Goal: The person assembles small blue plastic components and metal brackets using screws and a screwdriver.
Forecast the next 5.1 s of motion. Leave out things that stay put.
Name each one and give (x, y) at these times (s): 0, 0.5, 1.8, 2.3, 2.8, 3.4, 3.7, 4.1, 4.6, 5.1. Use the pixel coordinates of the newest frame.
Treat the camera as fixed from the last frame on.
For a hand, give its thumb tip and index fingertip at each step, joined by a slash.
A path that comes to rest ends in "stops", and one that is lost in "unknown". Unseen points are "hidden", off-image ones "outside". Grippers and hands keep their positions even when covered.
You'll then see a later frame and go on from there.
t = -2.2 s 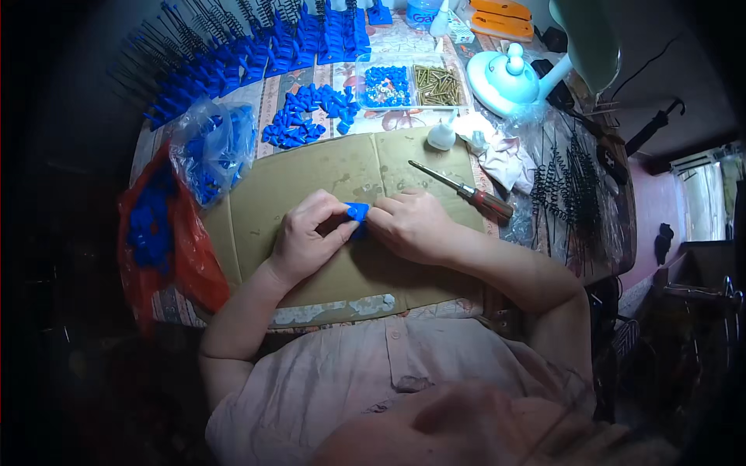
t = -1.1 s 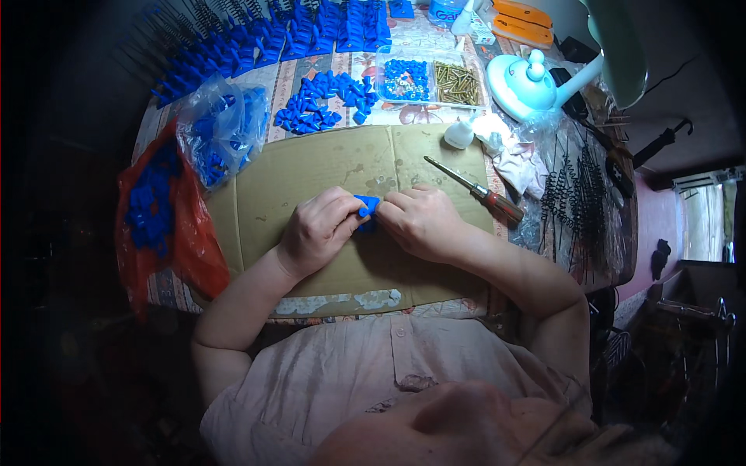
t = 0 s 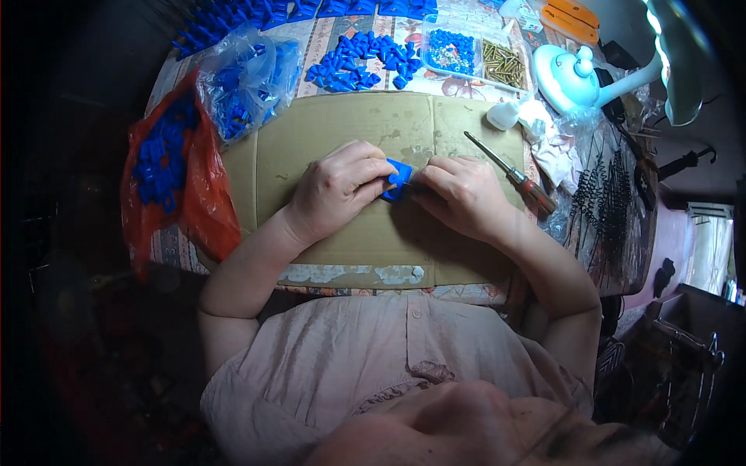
left hand: (382, 182)/(390, 170) (384, 178)/(388, 168) (386, 173)/(387, 164) (385, 175)/(382, 165) (385, 168)/(385, 156) (379, 176)/(382, 163) (380, 172)/(385, 155) (392, 175)/(397, 162) (394, 173)/(398, 162) (394, 175)/(400, 174)
right hand: (419, 196)/(426, 187) (416, 193)/(426, 190) (418, 191)/(426, 187) (414, 190)/(421, 183) (411, 193)/(422, 185) (415, 194)/(417, 188) (421, 196)/(424, 187) (429, 202)/(427, 190) (429, 199)/(429, 186) (427, 216)/(421, 204)

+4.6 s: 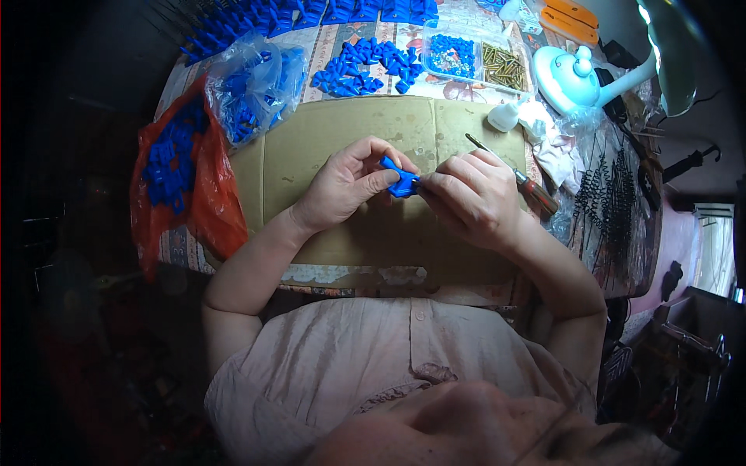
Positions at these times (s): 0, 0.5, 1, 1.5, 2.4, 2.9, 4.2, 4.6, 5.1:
blue plastic bracket with pivot stem: (402, 182) (396, 188) (386, 177) (387, 182) (403, 176) (405, 181) (402, 180) stops
brass screw: (417, 182) (405, 193) (410, 192) (401, 190) (411, 188) (416, 191) (410, 186) hidden hidden
left hand: (397, 174)/(400, 164) (396, 176)/(403, 176) (382, 155)/(392, 168) (387, 159)/(401, 171) (399, 178)/(397, 167) (399, 181)/(399, 171) (399, 182)/(396, 168) (392, 182)/(391, 172) (389, 183)/(390, 173)
right hand: (431, 199)/(430, 186) (429, 216)/(423, 203) (433, 213)/(423, 196) (426, 211)/(417, 199) (425, 198)/(435, 196) (426, 204)/(434, 197) (426, 199)/(428, 195) stops

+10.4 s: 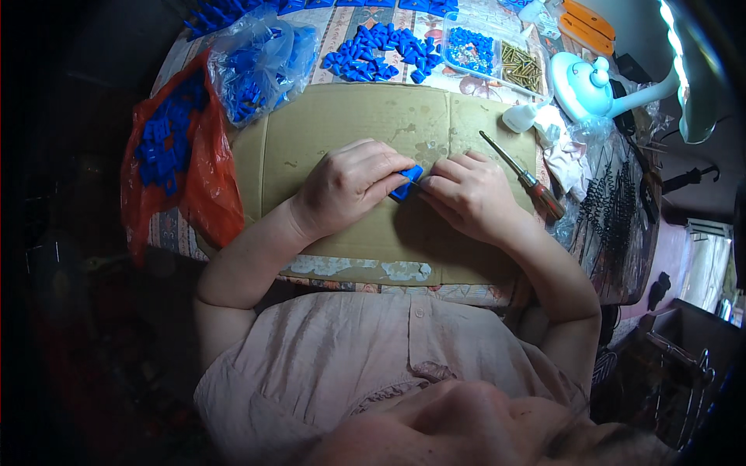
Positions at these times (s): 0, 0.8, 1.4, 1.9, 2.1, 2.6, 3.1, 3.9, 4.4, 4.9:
left hand: (398, 177)/(409, 162) (401, 177)/(405, 162) (398, 189)/(401, 176) (397, 179)/(401, 168) (399, 179)/(402, 172) (401, 188)/(408, 179) (399, 193)/(408, 185) (394, 182)/(403, 168) (390, 182)/(396, 172) (390, 183)/(394, 168)
right hand: (430, 199)/(435, 190) (431, 186)/(438, 182) (429, 191)/(438, 185) (434, 193)/(439, 186) (435, 196)/(438, 186) (426, 201)/(436, 193) (428, 207)/(433, 198) (426, 206)/(427, 191) (420, 203)/(427, 191) (410, 204)/(421, 190)

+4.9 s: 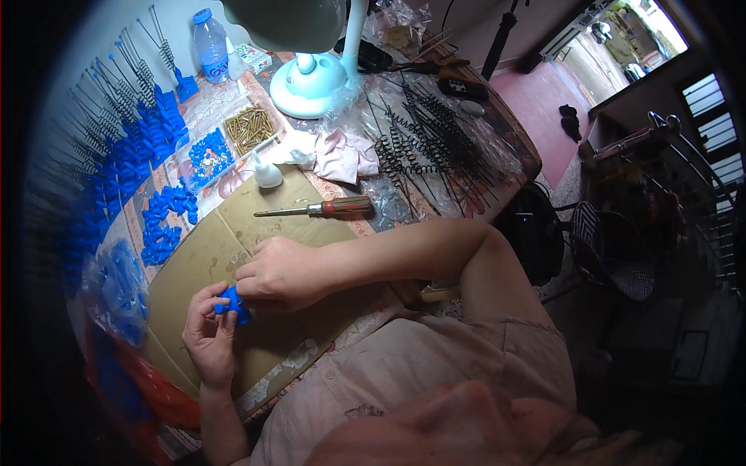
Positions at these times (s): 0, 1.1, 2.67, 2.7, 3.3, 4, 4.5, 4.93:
blue plastic bracket with pivot stem: (233, 305) (252, 312) (250, 300) (249, 299) (240, 292) (249, 296) (247, 300) (224, 290)
brass screw: hidden (237, 273) (231, 267) (231, 266) (233, 258) (233, 264) (232, 263) (250, 243)
left hand: (233, 312)/(226, 300) (240, 304)/(248, 294) (237, 312)/(247, 284) (237, 312)/(246, 284) (240, 304)/(237, 272) (242, 302)/(238, 274) (239, 300)/(238, 284) (212, 294)/(211, 281)
right hand: (260, 310)/(256, 296) (246, 273)/(240, 268) (237, 269)/(243, 267) (237, 269)/(243, 266) (238, 261)/(242, 258) (239, 268)/(240, 262) (240, 267)/(246, 261) (262, 250)/(263, 240)

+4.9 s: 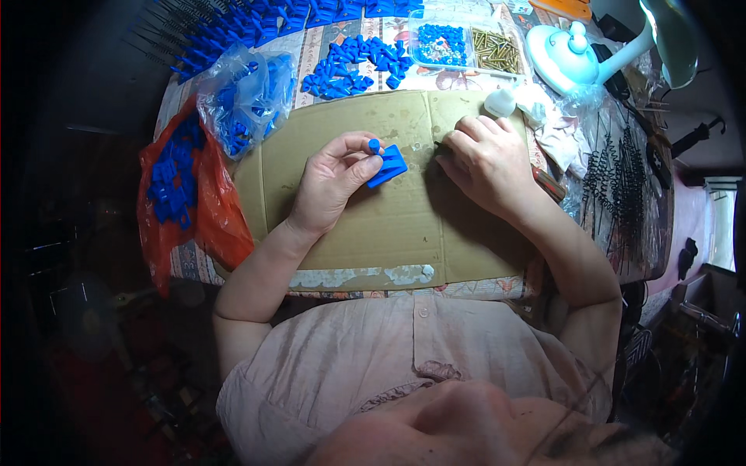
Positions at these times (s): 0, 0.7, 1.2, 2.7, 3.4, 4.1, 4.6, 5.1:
blue plastic bracket with pivot stem: (386, 165) (402, 181) (407, 184) (413, 189) (412, 192) (411, 190) (403, 186) (399, 193)
left hand: (372, 161)/(377, 149) (396, 193)/(391, 177) (395, 202)/(393, 188) (399, 215)/(398, 201) (401, 209)/(397, 194) (397, 202)/(396, 191) (388, 179)/(389, 174) (387, 185)/(390, 179)
right hand: (446, 158)/(456, 151) (409, 202)/(407, 157) (412, 207)/(410, 164) (426, 207)/(408, 164) (418, 211)/(408, 170) (416, 208)/(401, 170) (419, 189)/(399, 170) (410, 199)/(395, 179)

